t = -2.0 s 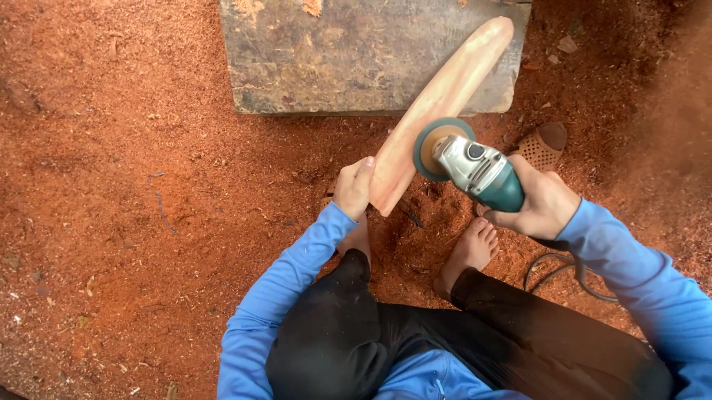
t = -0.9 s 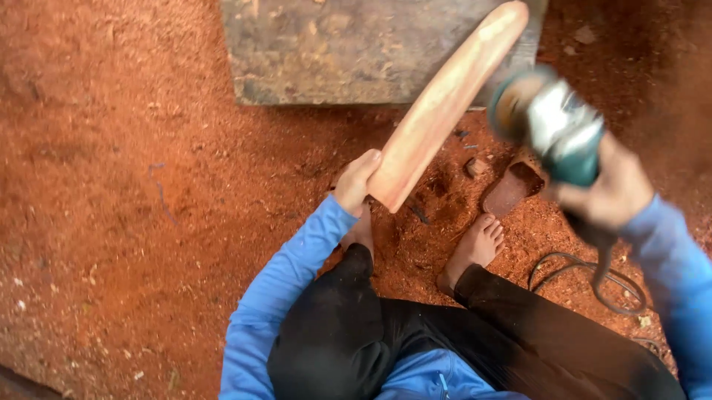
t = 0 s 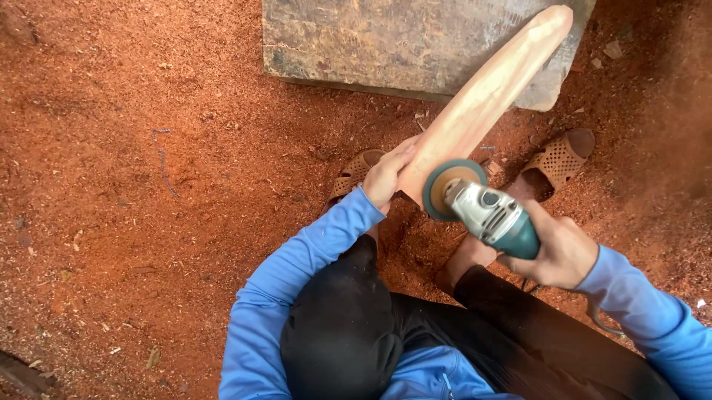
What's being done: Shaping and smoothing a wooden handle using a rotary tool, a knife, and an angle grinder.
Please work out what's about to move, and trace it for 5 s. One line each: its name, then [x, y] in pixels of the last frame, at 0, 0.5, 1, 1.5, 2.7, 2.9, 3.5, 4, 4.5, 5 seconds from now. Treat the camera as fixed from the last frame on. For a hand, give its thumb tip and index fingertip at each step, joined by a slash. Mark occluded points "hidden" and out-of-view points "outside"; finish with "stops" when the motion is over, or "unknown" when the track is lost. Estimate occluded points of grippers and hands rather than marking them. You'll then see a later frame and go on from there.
long tapered wooden piece: [481, 100] [479, 102] [481, 103] [476, 100] [477, 98] [475, 98] [470, 97] stops
teal and silver angle grinder: [496, 218] [497, 216] [508, 200] [530, 163] [534, 155] [539, 151] [580, 102] [603, 142] [480, 204] [532, 146]
left hand: [411, 151]/[426, 137] [399, 134]/[432, 135] [411, 151]/[430, 141] [410, 153]/[428, 140] [410, 147]/[424, 137] [410, 147]/[423, 137] [406, 143]/[415, 133] [390, 136]/[405, 114] [402, 134]/[413, 116] [402, 137]/[412, 117]
right hand: [508, 263]/[513, 224] [510, 262]/[514, 219] [519, 249]/[524, 197] [533, 223]/[544, 162] [538, 212]/[550, 160] [542, 207]/[555, 156] [568, 172]/[587, 108] [573, 211]/[588, 148] [485, 243]/[496, 191] [528, 197]/[546, 149]

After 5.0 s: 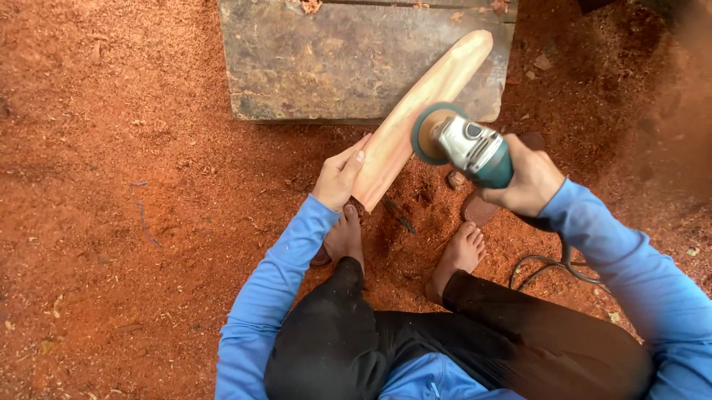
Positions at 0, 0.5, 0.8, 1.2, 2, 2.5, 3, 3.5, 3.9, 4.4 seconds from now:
teal and silver angle grinder: [476, 150] [506, 110] [439, 204] [457, 175] [555, 67] [451, 218] [452, 194] [474, 156] [500, 126] [569, 81]
right hand: [480, 196]/[489, 151] [505, 167]/[514, 110] [456, 241]/[459, 195] [465, 213]/[470, 172] [536, 124]/[574, 72] [463, 256]/[463, 197] [468, 233]/[469, 182] [483, 194]/[491, 152] [507, 172]/[519, 123] [550, 133]/[578, 78]

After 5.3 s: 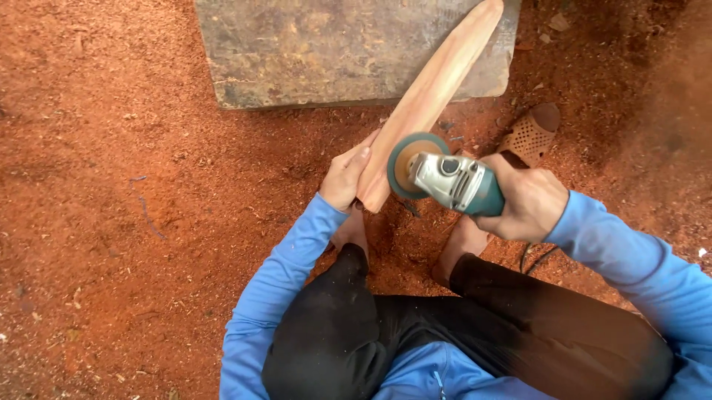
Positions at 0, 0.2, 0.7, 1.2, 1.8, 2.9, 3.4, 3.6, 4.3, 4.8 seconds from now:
long tapered wooden piece: [425, 100] [426, 100] [422, 107] [426, 107] [428, 108] [420, 97] [413, 106] [412, 101] [412, 110] [414, 111]
teal and silver angle grinder: [461, 183] [469, 168] [496, 130] [518, 105] [564, 49] [441, 204] [455, 169] [466, 150] [501, 107] [525, 77]
left hand: [370, 152]/[380, 134] [370, 153]/[380, 135] [370, 153]/[378, 136] [371, 156]/[378, 138] [369, 156]/[376, 137] [361, 155]/[384, 144] [357, 161]/[377, 152] stops
right hand: [481, 221]/[479, 170] [488, 206]/[488, 157] [513, 173]/[519, 126] [528, 155]/[539, 99] [559, 118]/[577, 60] [469, 236]/[458, 183] [478, 208]/[476, 156] [484, 190]/[483, 140] [517, 154]/[518, 95] [529, 132]/[544, 63]

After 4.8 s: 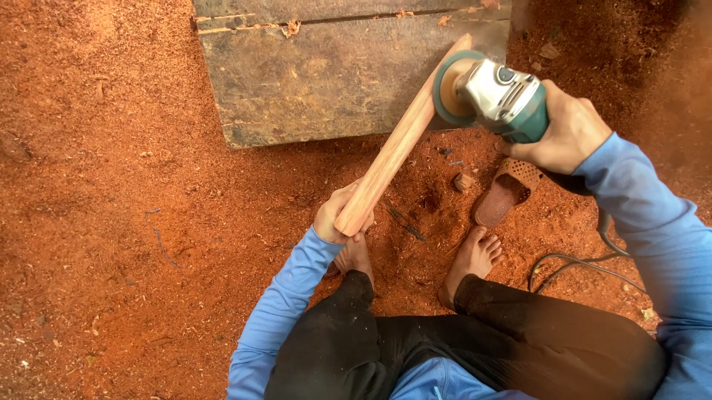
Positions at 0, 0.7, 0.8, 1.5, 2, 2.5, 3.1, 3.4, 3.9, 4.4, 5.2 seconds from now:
long tapered wooden piece: [405, 134] [409, 129] [409, 125] [405, 131] [405, 129] [393, 127] [405, 118] [420, 112] [418, 116] [419, 117] [410, 122]
teal and silver angle grinder: [506, 100] [504, 146] [468, 200] [447, 192] [508, 87] [544, 115] [521, 165] [481, 196] [446, 209] [455, 190] [471, 144]
left hand: [354, 187]/[375, 177] [357, 185]/[374, 167] [357, 184]/[374, 165] [355, 188]/[373, 167] [353, 186]/[373, 171] [295, 210]/[357, 175] [342, 200]/[346, 170] [358, 196]/[360, 162] [364, 204]/[364, 171] [360, 205]/[364, 176] [360, 207]/[361, 181]
right hand: [513, 152]/[523, 87] [504, 198]/[519, 136] [486, 240]/[479, 181] [472, 230]/[467, 181] [520, 148]/[528, 87] [539, 174]/[553, 112] [520, 216]/[531, 150] [491, 239]/[491, 184] [469, 245]/[460, 197] [467, 229]/[465, 180] [483, 191]/[487, 143]

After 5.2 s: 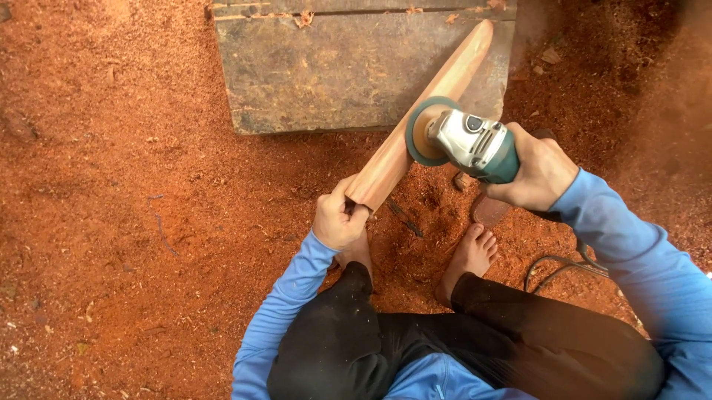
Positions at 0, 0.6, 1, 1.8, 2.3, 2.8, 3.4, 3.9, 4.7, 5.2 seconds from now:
teal and silver angle grinder: [477, 144] [499, 115] [500, 111] [490, 129] [550, 65] [430, 193] [463, 146] [497, 101] [496, 139] [451, 153]
left hand: [363, 203]/[365, 177] [356, 210]/[356, 178] [357, 209]/[357, 176] [352, 209]/[354, 179] [349, 198]/[355, 177] [358, 191]/[367, 174] [353, 196]/[362, 182] [354, 197]/[359, 186] [371, 214]/[345, 148] [369, 216]/[352, 161]
right hand: [488, 191]/[493, 143] [511, 165]/[515, 106] [511, 169]/[508, 103] [506, 179]/[506, 121] [545, 126]/[567, 69] [451, 233]/[450, 181] [476, 188]/[479, 146] [506, 155]/[516, 98] [509, 189]/[518, 139] [472, 190]/[478, 154]

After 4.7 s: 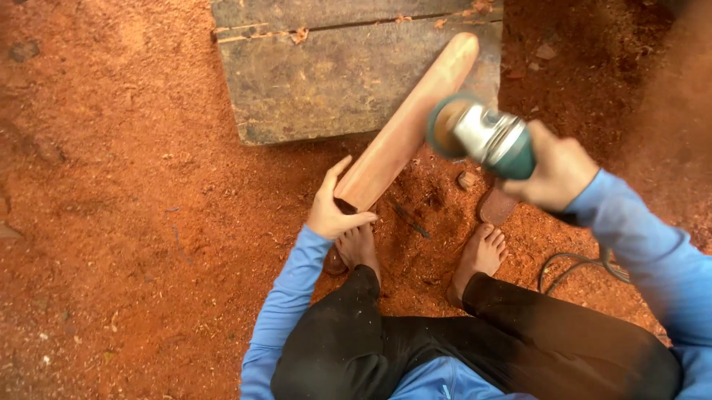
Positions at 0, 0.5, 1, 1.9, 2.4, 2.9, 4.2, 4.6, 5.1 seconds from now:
long tapered wooden piece: [407, 126] [409, 136] [410, 137] [406, 139] [407, 142] [398, 148] [393, 152] [394, 150] [387, 144]
teal and silver angle grinder: [493, 139] [450, 156] [518, 124] [477, 164] [521, 115] [450, 197] [464, 160] [495, 127] [465, 159]
left hand: [375, 220]/[348, 158] [374, 222]/[355, 170] [364, 220]/[348, 163] [368, 229]/[350, 186] [362, 227]/[351, 182] [370, 237]/[351, 193] [352, 223]/[337, 183] [346, 221]/[333, 178] [339, 214]/[326, 170]
right hand: [510, 188]/[516, 138] [473, 191]/[477, 155] [511, 177]/[540, 137] [492, 199]/[499, 159] [524, 165]/[540, 117] [478, 229]/[474, 180] [482, 199]/[494, 159] [507, 167]/[519, 134] [485, 197]/[492, 162]

